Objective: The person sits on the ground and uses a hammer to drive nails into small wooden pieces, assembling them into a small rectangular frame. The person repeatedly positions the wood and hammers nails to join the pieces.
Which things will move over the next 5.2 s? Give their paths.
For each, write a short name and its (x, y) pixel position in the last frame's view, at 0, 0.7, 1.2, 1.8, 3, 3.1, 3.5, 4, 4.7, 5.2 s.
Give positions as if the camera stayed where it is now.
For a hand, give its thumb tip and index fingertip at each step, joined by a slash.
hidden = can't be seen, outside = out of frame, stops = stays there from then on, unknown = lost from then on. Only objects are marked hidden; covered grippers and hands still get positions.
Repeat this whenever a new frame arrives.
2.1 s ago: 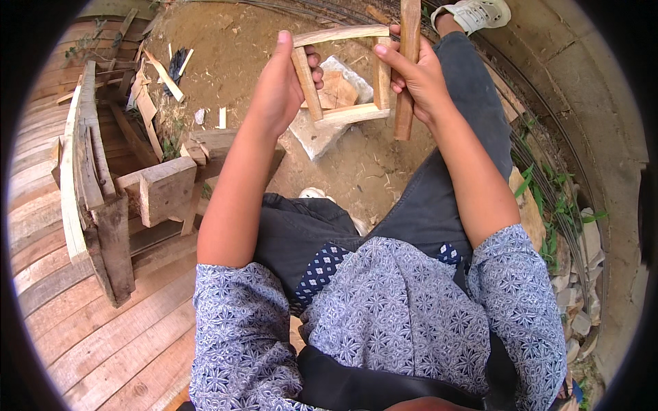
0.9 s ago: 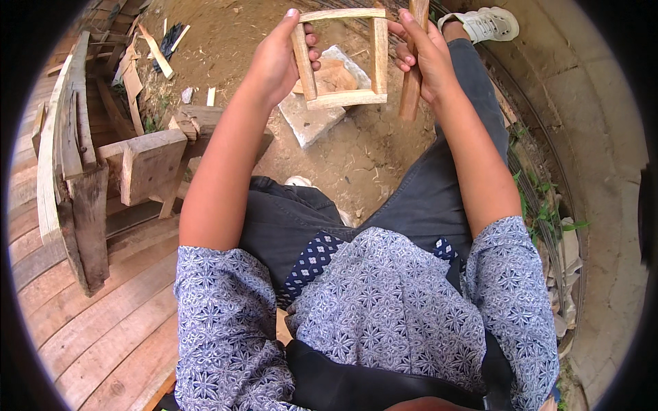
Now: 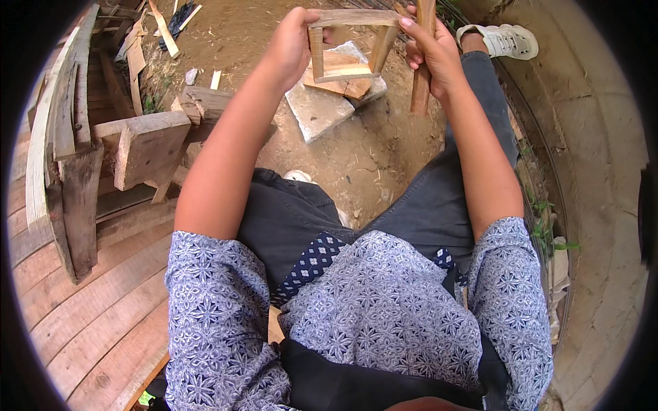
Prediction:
small rectangular wooden frame: (352, 45) (321, 48) (321, 69) (326, 73) (334, 69) (334, 68) (331, 68) (319, 63) (303, 55) (306, 50)
claw hammer with wooden handle: (424, 43) (419, 98) (402, 127) stops
left hand: (311, 10)/(326, 19) (314, 49)/(300, 44) (320, 82)/(308, 68) (324, 85)/(323, 83) (336, 82)/(327, 69) (337, 81)/(328, 69) (335, 81)/(325, 66) (316, 65)/(303, 57) (279, 59)/(270, 53) (282, 60)/(271, 58)
right hand: (405, 20)/(406, 13) (414, 106)/(419, 104) (328, 47)/(336, 27) (320, 64)/(319, 42) (327, 63)/(326, 42) (329, 63)/(328, 42) (327, 63)/(330, 42) (327, 43)/(336, 36) (437, 121)/(440, 121) (456, 117)/(458, 119)

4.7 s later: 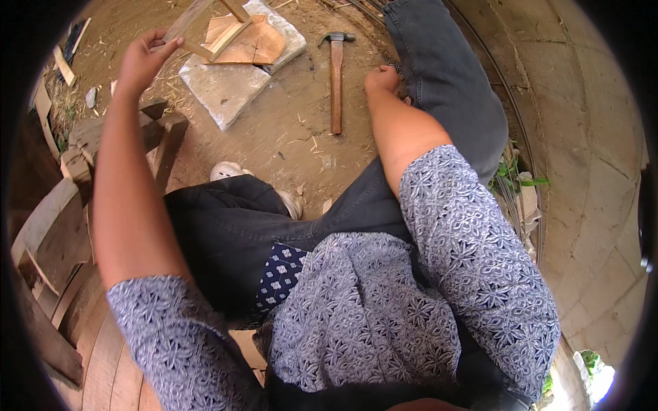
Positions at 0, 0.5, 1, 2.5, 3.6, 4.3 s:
small rectangular wooden frame: (211, 26) (213, 19) (217, 23) (230, 27) (226, 13) (223, 13)
left hand: (181, 38)/(172, 34) (184, 38)/(171, 40) (191, 39)/(182, 34) (205, 40)/(204, 24) (192, 25)/(195, 17) (194, 33)/(193, 19)
right hand: (376, 71)/(379, 70) (397, 64)/(400, 66) outside (189, 13)/(182, 13) outside outside

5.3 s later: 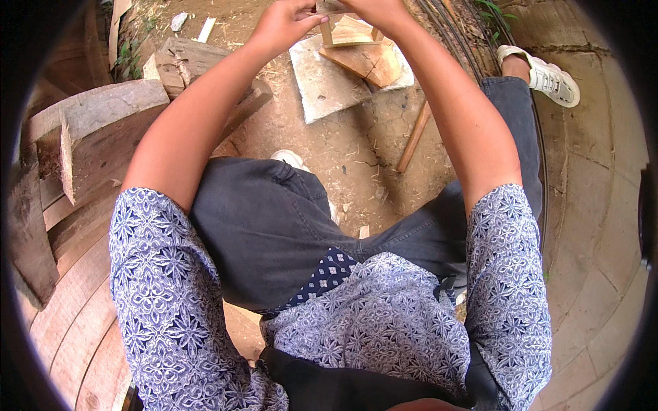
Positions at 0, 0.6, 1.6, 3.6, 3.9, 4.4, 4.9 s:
left hand: (321, 20)/(321, 15) (318, 22)/(322, 13) (322, 23)/(324, 9) (317, 7)/(317, 1) (319, 9)/(319, 6) (313, 7)/(312, 0) (313, 7)/(310, 3)
right hand: outside outside outside outside outside (414, 110)/(430, 111) (407, 124)/(420, 128)

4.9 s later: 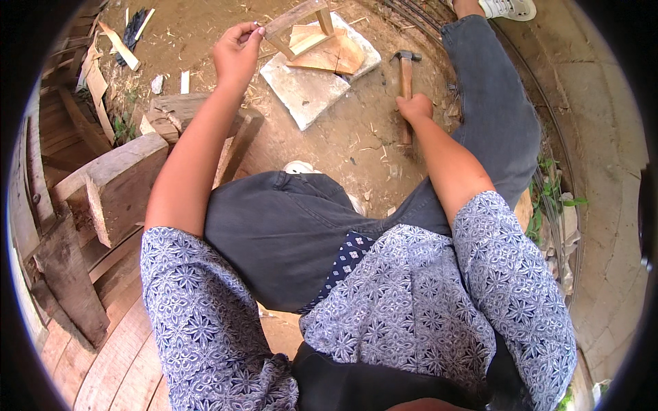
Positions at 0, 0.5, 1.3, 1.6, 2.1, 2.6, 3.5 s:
claw hammer with wooden handle: (406, 96) (330, 26) (276, 24) (280, 27) (262, 8) (299, 18) (273, 35)
small metal nail: (257, 28) (268, 27) (271, 26) (268, 26) (271, 22) (276, 18) hidden
left hand: (262, 28)/(259, 26) (270, 29)/(265, 25) (273, 26)/(269, 24) (269, 27)/(266, 25) (270, 25)/(267, 24) (277, 21)/(270, 25) (277, 23)/(268, 27)
right hand: (400, 99)/(414, 99) (366, 48)/(367, 48) (320, 34)/(319, 19) (320, 37)/(316, 24) (312, 28)/(306, 12) (327, 36)/(325, 23) (322, 45)/(321, 28)

